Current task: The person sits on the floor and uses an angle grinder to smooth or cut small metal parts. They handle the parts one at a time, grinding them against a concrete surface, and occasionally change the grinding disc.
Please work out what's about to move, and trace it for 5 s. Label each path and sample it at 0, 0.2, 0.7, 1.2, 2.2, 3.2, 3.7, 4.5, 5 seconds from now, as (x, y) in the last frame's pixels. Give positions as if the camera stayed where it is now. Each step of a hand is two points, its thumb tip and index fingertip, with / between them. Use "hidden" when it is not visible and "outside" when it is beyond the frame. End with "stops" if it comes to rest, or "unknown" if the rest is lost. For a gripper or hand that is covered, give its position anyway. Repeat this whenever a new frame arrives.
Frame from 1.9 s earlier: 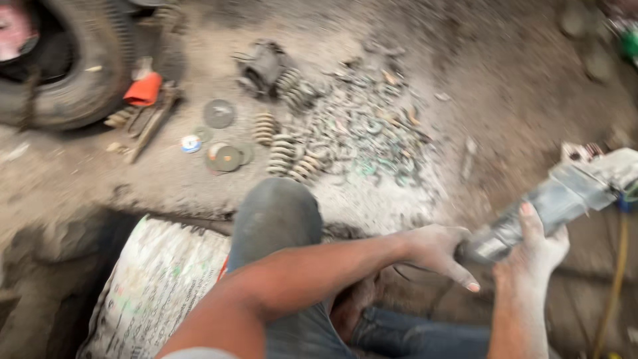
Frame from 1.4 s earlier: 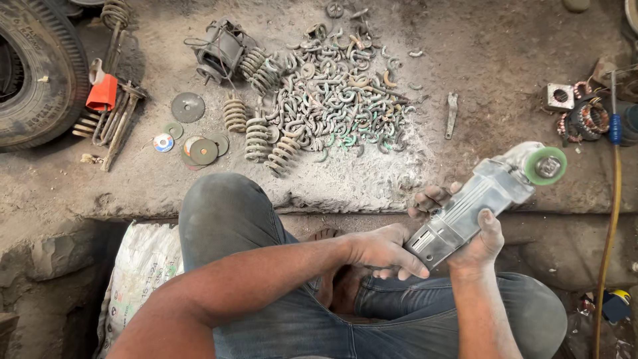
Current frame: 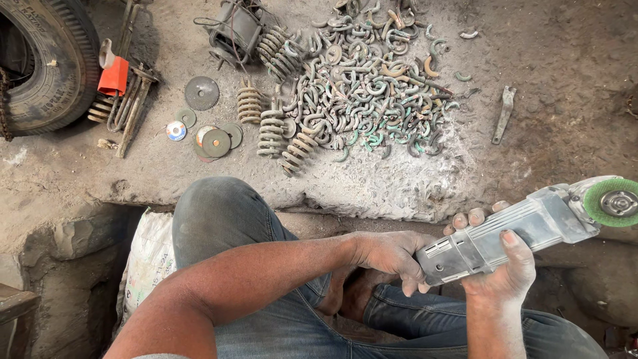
grey angle grinder with green disc: (518, 229) (515, 228) (507, 217) (536, 231) (426, 236) (437, 234) (444, 233) (450, 229) (450, 227)
tan metal heating coil: (297, 153) (297, 153) (302, 143) (311, 115) (413, 181) (419, 167) stops
left hand: (422, 284)/(439, 269) (422, 285)/(436, 271) (301, 150)/(288, 137) (308, 124)/(284, 103) (378, 189)/(385, 173) (408, 193)/(412, 159) stops
right hand: (508, 236)/(497, 209) (503, 233)/(494, 210) (486, 221)/(480, 197) (514, 232)/(513, 209) (413, 236)/(415, 232) (415, 238)/(433, 227) (423, 238)/(438, 228) stops

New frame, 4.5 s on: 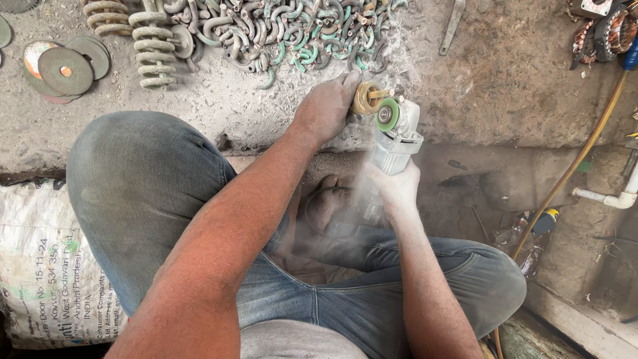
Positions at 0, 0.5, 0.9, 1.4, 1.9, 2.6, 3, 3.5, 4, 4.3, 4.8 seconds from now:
grey angle grinder with green disc: (392, 155) (392, 153) (390, 151) (382, 156) (377, 155) (376, 157) (375, 158) (372, 159) (411, 145) (421, 142) (394, 148)
tan metal heating coil: (366, 98) (366, 95) (363, 102) (350, 93) (348, 103) (347, 98) (347, 98) (348, 102) (327, 27) (347, 53) (348, 94)
left hand: (347, 114)/(355, 78) (350, 115)/(352, 79) (351, 112)/(353, 86) (346, 119)/(352, 79) (341, 120)/(344, 90) (342, 117)/(351, 81) (344, 121)/(350, 83) (342, 116)/(345, 90) (339, 62)/(319, 56) (366, 86)/(356, 51) (338, 112)/(351, 65)
right hand: (368, 165)/(382, 150) (370, 165)/(380, 152) (368, 163)/(378, 152) (362, 164)/(371, 152) (357, 165)/(369, 152) (357, 164)/(368, 151) (356, 166)/(366, 152) (353, 166)/(366, 153) (389, 146)/(399, 137) (395, 144)/(405, 137) (375, 150)/(387, 139)

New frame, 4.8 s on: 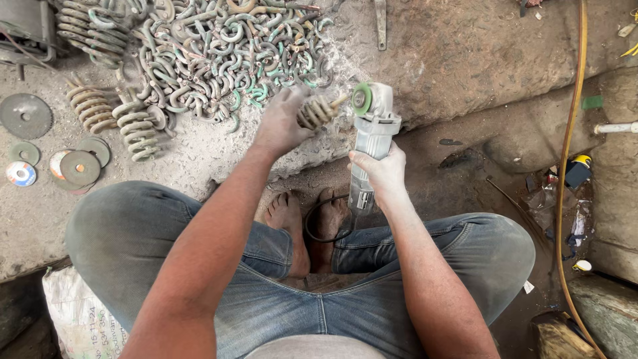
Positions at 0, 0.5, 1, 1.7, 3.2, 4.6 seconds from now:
grey angle grinder with green disc: (372, 146) (376, 145) (359, 157) (358, 158) (349, 155) (355, 159)
left hand: (313, 131)/(309, 88) (314, 122)/(311, 93) (318, 131)/(314, 104) (312, 127)/(310, 105) (311, 128)/(311, 92) (315, 131)/(313, 96)
right hand: (353, 153)/(364, 140) (357, 152)/(367, 139) (344, 170)/(351, 155) (343, 172)/(351, 156) (331, 166)/(345, 150) (339, 171)/(348, 156)

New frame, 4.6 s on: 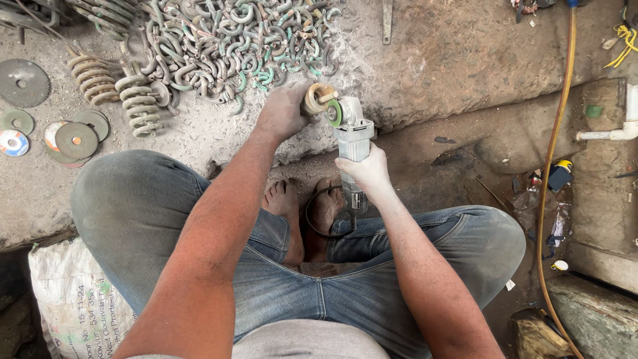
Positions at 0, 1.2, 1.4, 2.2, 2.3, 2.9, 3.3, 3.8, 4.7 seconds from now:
grey angle grinder with green disc: (354, 151) (364, 137) (360, 136) (355, 143) (354, 143) (352, 144) (351, 143) (349, 141) (384, 125)
tan metal heating coil: (318, 99) (306, 89) (299, 86) (309, 91) (311, 94) (314, 96) (314, 96) (310, 95) (298, 92)
left hand: (316, 121)/(316, 85) (317, 104)/(301, 81) (310, 105)/(295, 65) (309, 111)/(308, 80) (311, 112)/(307, 84) (306, 108)/(303, 86) (310, 112)/(303, 86) (312, 114)/(303, 87) (300, 113)/(300, 82)
right hand: (337, 161)/(346, 147) (347, 144)/(354, 135) (343, 146)/(350, 138) (339, 154)/(347, 140) (339, 154)/(345, 139) (335, 157)/(343, 143) (333, 156)/(339, 143) (332, 153)/(350, 138) (363, 132)/(374, 123)

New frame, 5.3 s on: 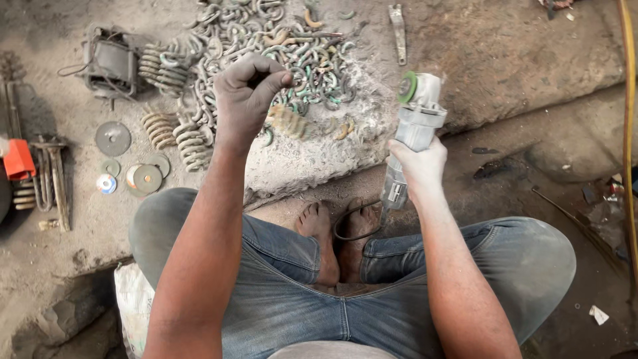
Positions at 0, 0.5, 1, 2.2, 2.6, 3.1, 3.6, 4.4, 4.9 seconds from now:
grey angle grinder with green disc: (414, 135) (408, 136) (403, 138) (406, 135) (418, 134) (428, 126) (402, 134) (404, 102) (401, 108)
left hand: (287, 73)/(284, 76) (315, 98)/(305, 93) (315, 120)/(307, 90) (381, 211)/(375, 151) (389, 193)/(398, 148) (419, 177)/(401, 145) (393, 200)/(372, 175) (153, 213)/(152, 214) (167, 202)/(162, 206)
right hand: (391, 142)/(403, 131) (386, 145)/(397, 135) (382, 147)/(393, 136) (390, 137)/(396, 128) (413, 131)/(413, 131) (432, 113)/(421, 114) (391, 135)/(396, 133) (398, 114)/(409, 107) (346, 125)/(371, 111)

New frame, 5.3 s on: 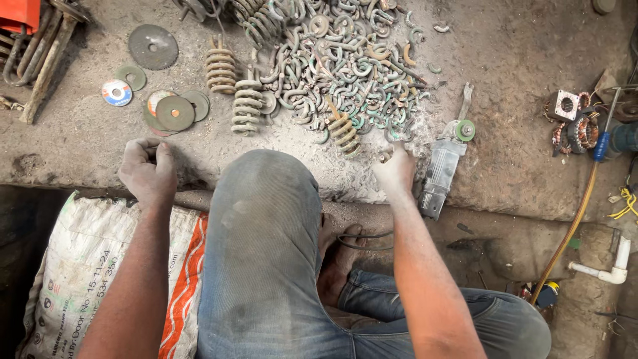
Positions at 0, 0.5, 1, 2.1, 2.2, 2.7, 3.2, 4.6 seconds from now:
grey angle grinder with green disc: (443, 168) (443, 168) (443, 168) (431, 149) (433, 146) (422, 151) (419, 147) (416, 152)
small curved tan coil offcuts: (384, 157) (485, 91) hidden hidden hidden hidden hidden hidden
left hand: (162, 145)/(157, 146) (162, 142)/(160, 143) (156, 137)/(152, 135) (442, 149)/(422, 101) (452, 155)/(431, 95) (452, 149)/(436, 92) (441, 141)/(426, 85) (428, 150)/(420, 100)
right hand: (381, 167)/(386, 154) (461, 92)/(478, 71) (471, 191)/(476, 189) (408, 175)/(414, 165) (400, 179)/(407, 165) (387, 188)/(392, 164) (397, 196)/(404, 156) (443, 108)/(471, 108)

